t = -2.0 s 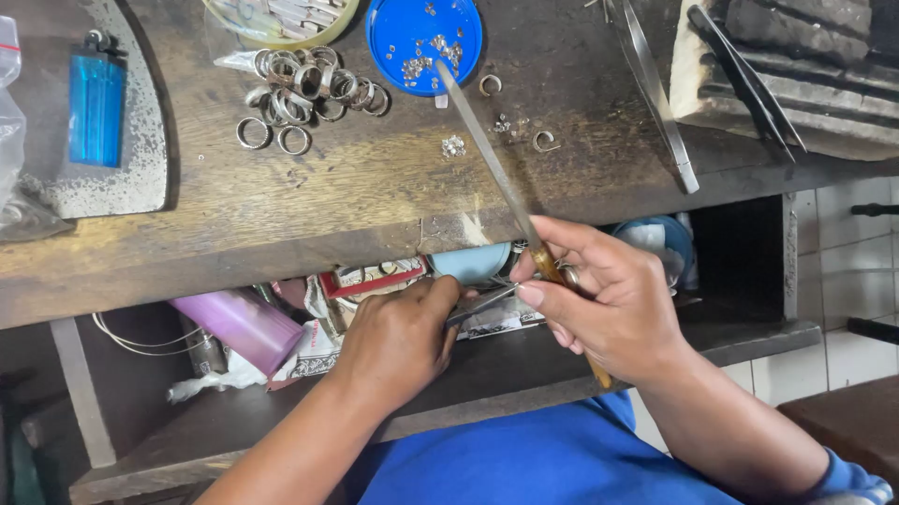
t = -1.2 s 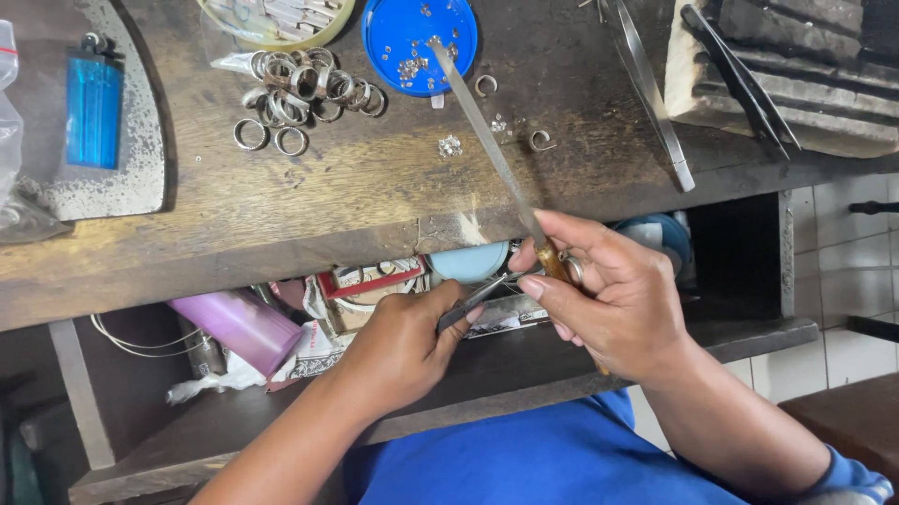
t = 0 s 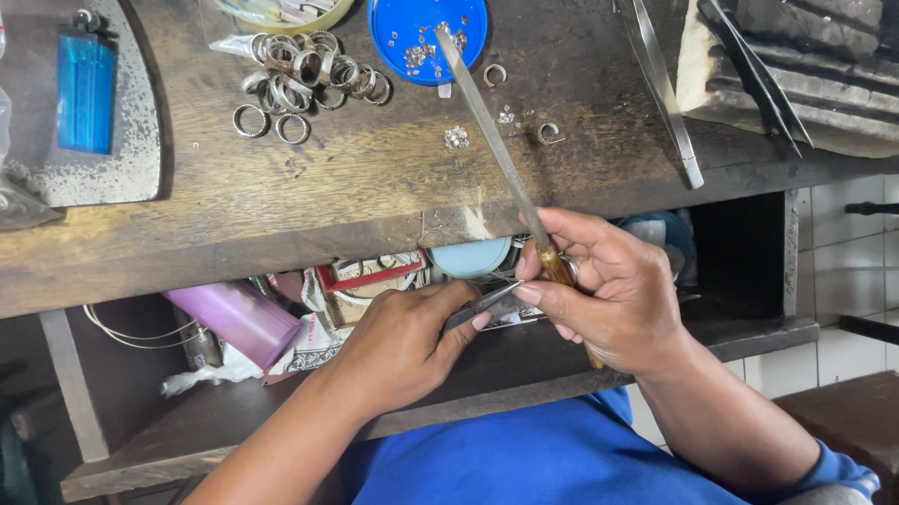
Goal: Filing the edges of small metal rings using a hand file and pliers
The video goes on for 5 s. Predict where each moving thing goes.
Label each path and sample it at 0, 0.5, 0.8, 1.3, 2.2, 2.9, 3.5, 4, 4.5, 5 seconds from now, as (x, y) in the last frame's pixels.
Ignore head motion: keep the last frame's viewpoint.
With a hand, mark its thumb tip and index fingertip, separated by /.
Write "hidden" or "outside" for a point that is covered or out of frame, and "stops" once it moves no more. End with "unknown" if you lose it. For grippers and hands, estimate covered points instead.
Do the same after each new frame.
hand file with wooden handle: (523, 202) (521, 209) (525, 209) (523, 209) (514, 214) (560, 319) (544, 325) (534, 312) (544, 321) (542, 312)
pliers with dark handles: (461, 314) (461, 314) (461, 316) (461, 317) (461, 315) (449, 286) (455, 288) stops
tiny metal ring piece: (521, 282) (523, 284) (523, 287) (524, 288) (519, 286) (487, 238) stops
left hand: (484, 319)/(471, 311) (463, 329)/(459, 309) (481, 321)/(469, 309) (480, 323)/(469, 308) (479, 322)/(467, 305) (465, 286)/(451, 283) (473, 287)/(462, 297) (476, 286)/(466, 300) stops
right hand: (523, 296)/(539, 211) (528, 297)/(541, 220) (528, 297)/(544, 220) (528, 299)/(540, 220) (527, 297)/(538, 221) (584, 338)/(556, 300) (566, 353)/(543, 312) (550, 337)/(528, 299) (562, 345)/(542, 306) (560, 334)/(537, 299)

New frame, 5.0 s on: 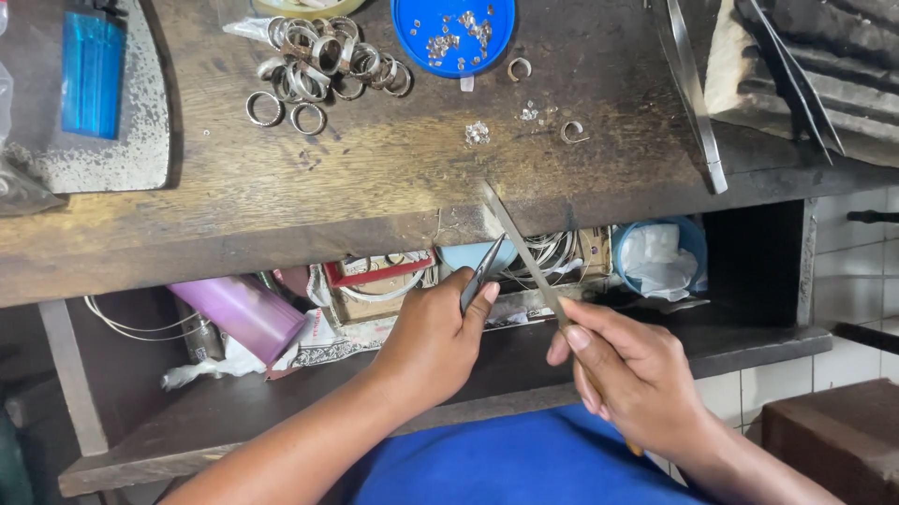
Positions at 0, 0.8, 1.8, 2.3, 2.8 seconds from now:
hand file with wooden handle: (560, 316) (560, 203) (626, 89) (551, 64) (528, 44)
pliers with dark handles: (472, 286) (473, 295) (382, 173) (370, 164) (359, 160)
left hand: (491, 286)/(476, 306) (488, 302)/(473, 306) (437, 166)/(429, 222) (425, 160)/(417, 206) (417, 158)/(412, 201)
right hand: (578, 339)/(555, 302) (565, 277)/(577, 204) (610, 84)/(602, 55) (534, 115)/(547, 30) (510, 113)/(527, 25)

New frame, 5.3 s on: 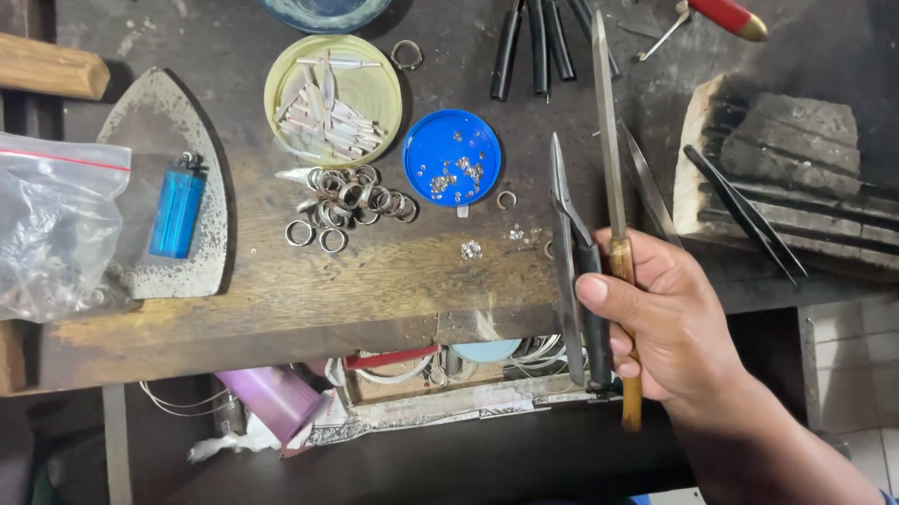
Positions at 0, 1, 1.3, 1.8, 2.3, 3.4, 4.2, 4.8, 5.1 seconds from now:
hand file with wooden handle: (618, 224) (614, 217) (615, 226) (605, 208) (498, 202) (489, 238) (623, 226) (613, 237) (610, 238)
pliers with dark handles: (579, 264) (577, 260) (564, 276) (434, 274) (380, 273) (304, 277) (488, 358) stops
right hand: (582, 281)/(592, 262) (578, 282)/(585, 278) (557, 309)/(562, 285) (577, 259)/(571, 261) (527, 227)/(544, 243) (563, 232)/(546, 246) (579, 278)/(566, 284) (569, 287)/(561, 289) (568, 289)/(559, 291)

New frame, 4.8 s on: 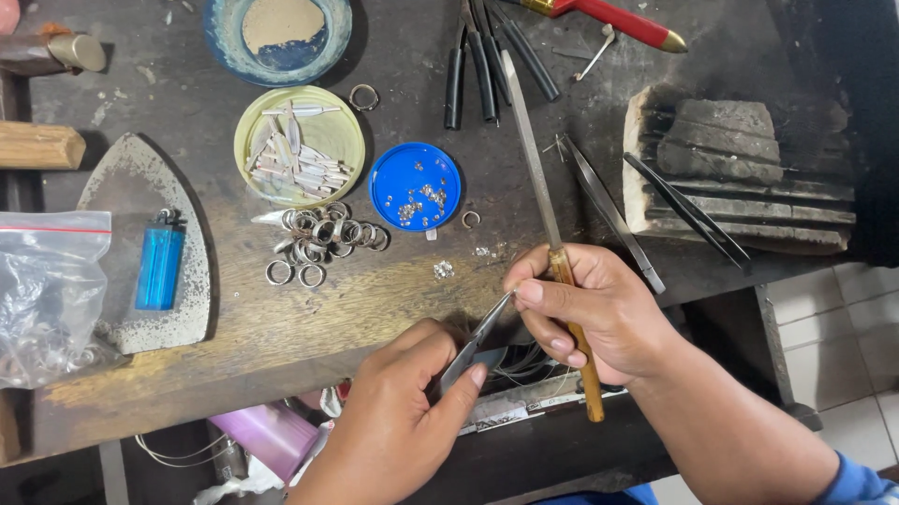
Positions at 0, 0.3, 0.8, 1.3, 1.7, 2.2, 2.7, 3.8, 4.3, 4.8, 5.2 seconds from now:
hand file with wooden handle: (553, 238) (552, 239) (550, 239) (564, 223) (585, 213) (596, 211) (595, 210) (594, 210) (593, 210) (584, 209) (546, 234)
tiny metal ring piece: (514, 292) (513, 294) (515, 293) (512, 288) (518, 302) (522, 310) (523, 308) (524, 309) (525, 308) (520, 309) (507, 310)
left hand: (479, 368)/(454, 386) (475, 366)/(449, 387) (475, 368)/(447, 387) (467, 362)/(443, 385) (477, 367)/(446, 393) (480, 372)/(450, 397) (480, 370)/(453, 395) (493, 377)/(492, 336) (491, 372)/(490, 324) (485, 368)/(490, 335) (482, 361)/(462, 365)
right hand: (520, 288)/(514, 291) (520, 291)/(513, 293) (521, 292)/(507, 295) (524, 288)/(512, 282) (524, 308)/(520, 298) (528, 314)/(523, 306) (529, 315)/(524, 304) (524, 321)/(523, 307) (523, 321)/(523, 308) (519, 325)/(515, 304) (498, 332)/(493, 315)

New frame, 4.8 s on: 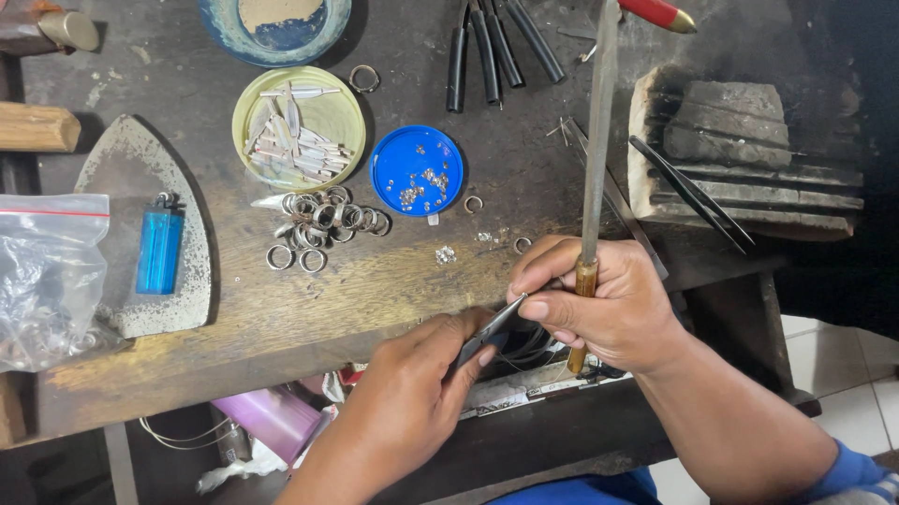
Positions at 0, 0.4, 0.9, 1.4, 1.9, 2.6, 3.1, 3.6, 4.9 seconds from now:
hand file with wooden handle: (593, 194) (553, 219) (500, 259) (506, 260) (516, 255) (521, 327) (561, 403) (527, 387) (533, 380)
pliers with dark handles: (473, 346) (469, 344) (447, 379) (438, 387) (441, 392) (444, 379) (451, 376) stops
tiny metal ring piece: (525, 295) (512, 296) (474, 330) (472, 339) (474, 348) (472, 341) (482, 332) stops
left hand: (491, 353)/(495, 320) (486, 347)/(467, 350) (476, 377)/(456, 381) (465, 380)/(445, 406) (465, 390)/(464, 393) (461, 380)/(455, 385) (467, 370)/(458, 383) (468, 370)/(461, 378) (466, 371)/(471, 371)
right hand: (525, 310)/(521, 289) (503, 317)/(498, 301) (469, 345)/(466, 335) (479, 349)/(466, 334) (476, 351)/(466, 343) (543, 366)/(516, 307) (582, 417)/(552, 376) (545, 405)/(517, 366) (548, 394)/(519, 359)

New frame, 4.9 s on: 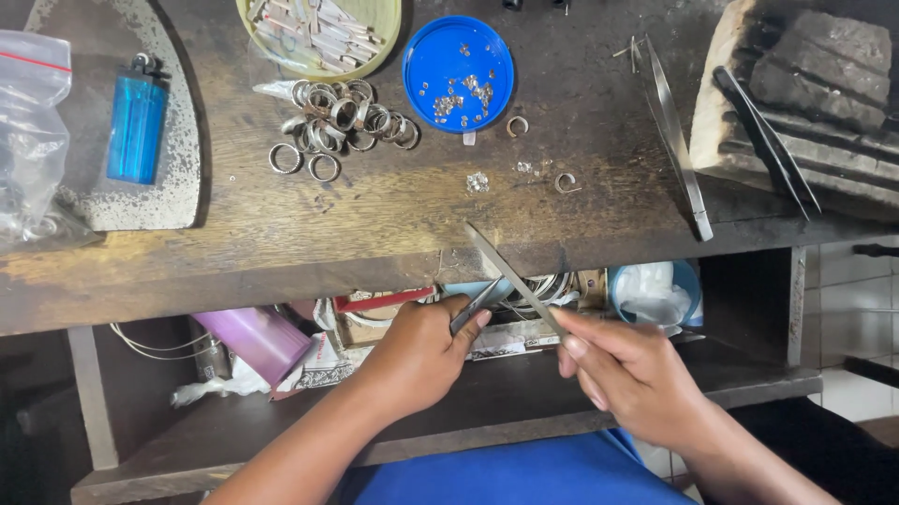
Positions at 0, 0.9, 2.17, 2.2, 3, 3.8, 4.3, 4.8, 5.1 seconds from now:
hand file with wooden handle: (559, 331) (576, 342) (544, 307) (545, 310) (550, 267) (548, 279) (544, 273) (542, 271) (540, 267)
pliers with dark handles: (464, 316) (465, 313) (462, 313) (462, 313) (477, 339) (482, 352) (482, 352) (482, 350) (478, 341)
tiny metal ring piece: (503, 276) (504, 276) (502, 272) (502, 274) (526, 309) (536, 325) (536, 322) (535, 321) (530, 311)
left hand: (483, 314)/(485, 315) (484, 311)/(484, 318) (484, 310)/(478, 327) (484, 310)/(482, 322) (509, 340)/(489, 355) (516, 358)/(496, 362) (515, 354)/(497, 359) (515, 352)/(490, 359) (506, 342)/(495, 345)
right hand: (573, 347)/(546, 307) (591, 359)/(565, 317) (560, 329)/(537, 289) (562, 332)/(538, 292) (542, 323)/(552, 260) (539, 322)/(538, 281) (540, 321)/(543, 269) (540, 320)/(546, 265) (540, 315)/(549, 258)

